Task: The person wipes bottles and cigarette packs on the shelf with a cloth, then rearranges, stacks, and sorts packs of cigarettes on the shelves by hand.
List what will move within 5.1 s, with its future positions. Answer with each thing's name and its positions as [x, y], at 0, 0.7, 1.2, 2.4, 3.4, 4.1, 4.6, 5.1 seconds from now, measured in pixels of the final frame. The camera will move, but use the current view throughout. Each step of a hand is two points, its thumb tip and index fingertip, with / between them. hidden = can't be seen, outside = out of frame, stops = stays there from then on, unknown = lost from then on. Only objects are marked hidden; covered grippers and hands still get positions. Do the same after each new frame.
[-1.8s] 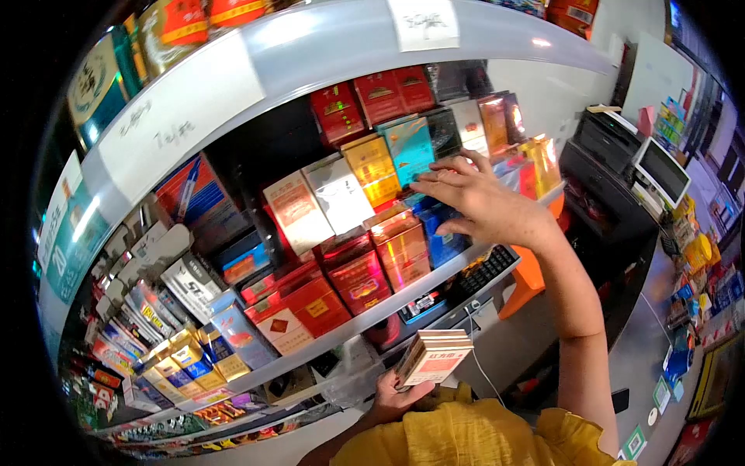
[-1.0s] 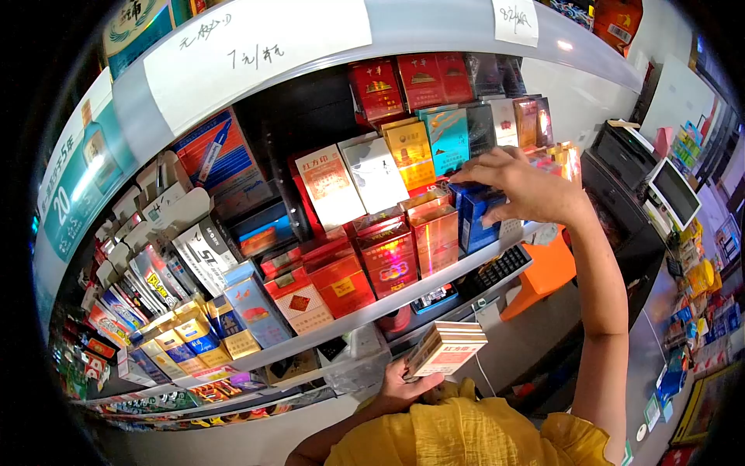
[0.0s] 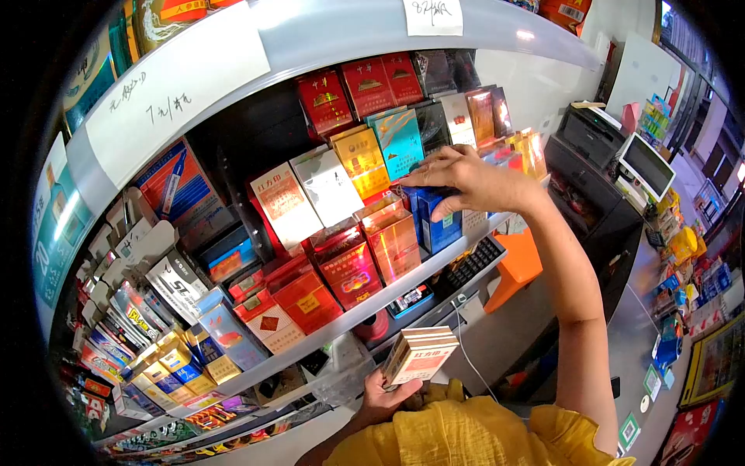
stack of cream and red cigarette packs: [421, 355] [422, 352] [416, 350] [418, 354] [410, 355] [402, 361] [382, 375] [338, 406]
royal blue cigarette packs: [436, 218] [434, 219] [427, 222] hidden [423, 209] hidden hidden hidden
red cigarette packs with gold label: [305, 297] [305, 297] [305, 297] [305, 297] [303, 297] [323, 296] stops
red and white cigarette packs with diamond emblem: [269, 320] [269, 320] [269, 320] [269, 320] [269, 320] [269, 320] [270, 320] [286, 322]
left hand: [417, 384]/[416, 367] [417, 379]/[415, 361] [414, 380]/[410, 360] [415, 384]/[410, 364] [406, 386]/[401, 364] [405, 391]/[396, 370] [393, 404]/[379, 386] [343, 434]/[335, 411]
right hand: [436, 224]/[405, 182] [445, 225]/[406, 183] [441, 241]/[403, 175] [382, 261]/[344, 203] [311, 295]/[282, 251] [269, 309]/[240, 260] [262, 318]/[235, 277] [243, 327]/[214, 267]

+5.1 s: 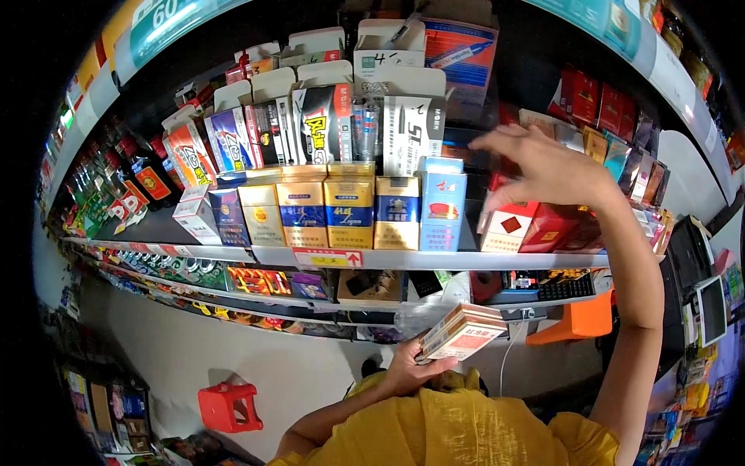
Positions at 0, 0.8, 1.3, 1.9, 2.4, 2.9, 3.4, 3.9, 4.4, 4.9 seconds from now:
stack of cream and red cigarette packs: [464, 333] [435, 351] [421, 343] [417, 339] [416, 340] [404, 341] [406, 342] [407, 339] [398, 339] [404, 337]
light blue cigarette packs: [442, 207] [466, 208] [438, 233] stops
pale gold cigarette pack with navy panel: [397, 213] [397, 213] [397, 213] [410, 208] [418, 215] [419, 227] stops
yellow-gold cigarette packs with blue band: [350, 211] [350, 211] [350, 211] [350, 211] [350, 211] [351, 213] [376, 213] [374, 223] stops
rose-gold cigarette packs with blue band: [303, 211] [303, 211] [303, 211] [303, 211] [303, 211] [303, 211] [303, 211] [303, 211] [296, 215] [319, 214]
left hand: [453, 363]/[454, 338] [415, 377]/[424, 354] [402, 371]/[411, 346] [397, 369]/[406, 341] [396, 369]/[405, 340] [388, 370]/[395, 345] [388, 372]/[397, 344] [389, 369]/[397, 345] stops
right hand: [491, 208]/[481, 144] [476, 208]/[474, 156] [419, 200]/[407, 160] [417, 195]/[407, 169] [420, 198]/[408, 168] [347, 208]/[346, 159] [369, 212]/[372, 161] [359, 161]/[359, 133] [295, 195]/[295, 167] [319, 202]/[314, 160]

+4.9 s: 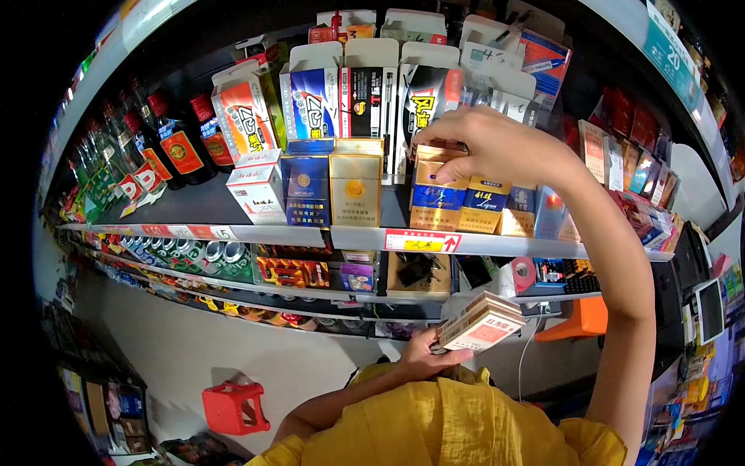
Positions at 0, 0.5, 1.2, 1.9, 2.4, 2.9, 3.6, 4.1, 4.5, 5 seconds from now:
stack of cream and red cigarette packs: [482, 323] [472, 325] [463, 325] [455, 323] [460, 323] [454, 322] [453, 320] [433, 310] [441, 310] [490, 318]
small grey cloth: [438, 346] [428, 350] [419, 351] [412, 350] [415, 349] [412, 348] [411, 347] hidden hidden hidden
plain gold cigarette packs with round emblem: [355, 188] [356, 188] [389, 189] stops
navy blue cigarette packs with gold emblem: [306, 188] [306, 188] [306, 188] [305, 192] [338, 185] stops
white cigarette packs with red stripe: [257, 190] [257, 190] [257, 190] [257, 190] [257, 190] [260, 201] [289, 192] stops
left hand: [467, 353]/[467, 330] [458, 356]/[460, 332] [448, 358]/[452, 332] [441, 355]/[443, 329] [445, 355]/[447, 327] [441, 353]/[443, 328] [439, 353]/[442, 326] [424, 350]/[424, 326] [434, 343]/[439, 326] [471, 348]/[479, 329]
right hand: [440, 180]/[428, 137] [360, 163]/[361, 136] [385, 175]/[386, 136] [304, 181]/[321, 145] [343, 179]/[340, 140] [245, 193]/[275, 165] [284, 190]/[312, 150] [368, 201]/[366, 143] [467, 313]/[458, 271] [511, 320]/[517, 272]

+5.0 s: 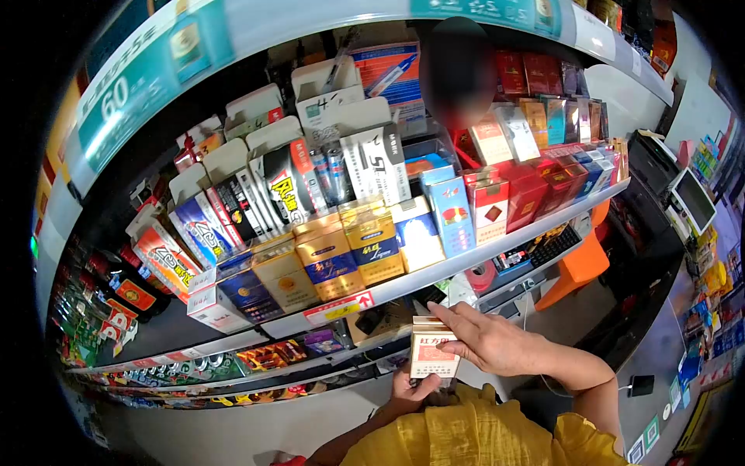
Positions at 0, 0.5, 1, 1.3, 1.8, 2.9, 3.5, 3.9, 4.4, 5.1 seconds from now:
stack of cream and red cigarette packs: [434, 348] [474, 331] [480, 331] [472, 331] [426, 347] [445, 340] [450, 329] stops
open black and white pen box: [375, 163] [375, 163] [375, 163] [375, 163] [375, 163] [376, 166] [399, 159] stops
left hand: [435, 376]/[436, 356] [465, 361]/[466, 341] [472, 361]/[462, 336] [467, 358]/[457, 336] [425, 373]/[410, 351] [443, 365]/[427, 341] [449, 355]/[433, 330] [449, 353]/[434, 328] [451, 353]/[438, 329] [452, 355]/[438, 332]
right hand: [447, 350]/[435, 304] [502, 323]/[480, 288] [510, 329]/[488, 297] [512, 322]/[490, 274] [432, 321]/[398, 272] [395, 135]/[393, 124] [420, 126]/[425, 118] [432, 136]/[440, 131] [436, 155]/[431, 147] [420, 133]/[427, 125]

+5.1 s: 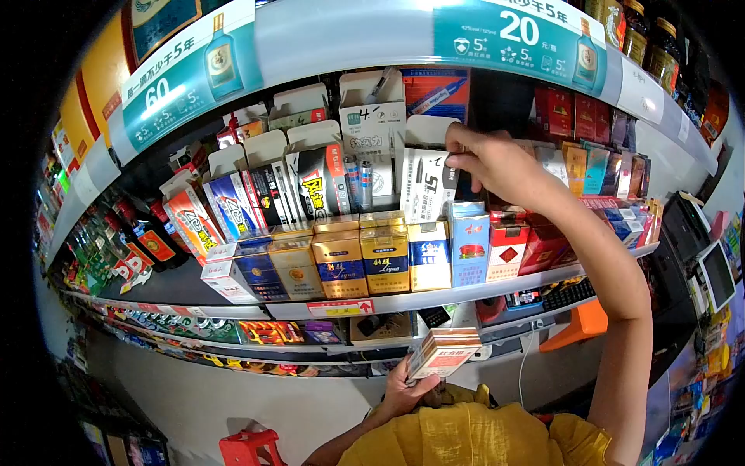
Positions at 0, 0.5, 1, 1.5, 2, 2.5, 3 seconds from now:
stack of cream and red cigarette packs: [445, 354] [446, 352] [446, 353] [445, 353] [429, 352] [444, 353] [567, 200]
open black and white pen box: [427, 183] [465, 177] stops
left hand: [437, 377]/[430, 352] [437, 375]/[431, 352] [438, 376]/[433, 353] [437, 377]/[433, 353] [427, 374]/[421, 349] [438, 375]/[432, 346] [450, 373]/[450, 352]
right hand: [452, 162]/[461, 155] [488, 160]/[502, 157] [481, 164]/[495, 157] [496, 143]/[502, 142] [446, 342]/[430, 304] [468, 356]/[457, 324] [603, 216]/[601, 182]

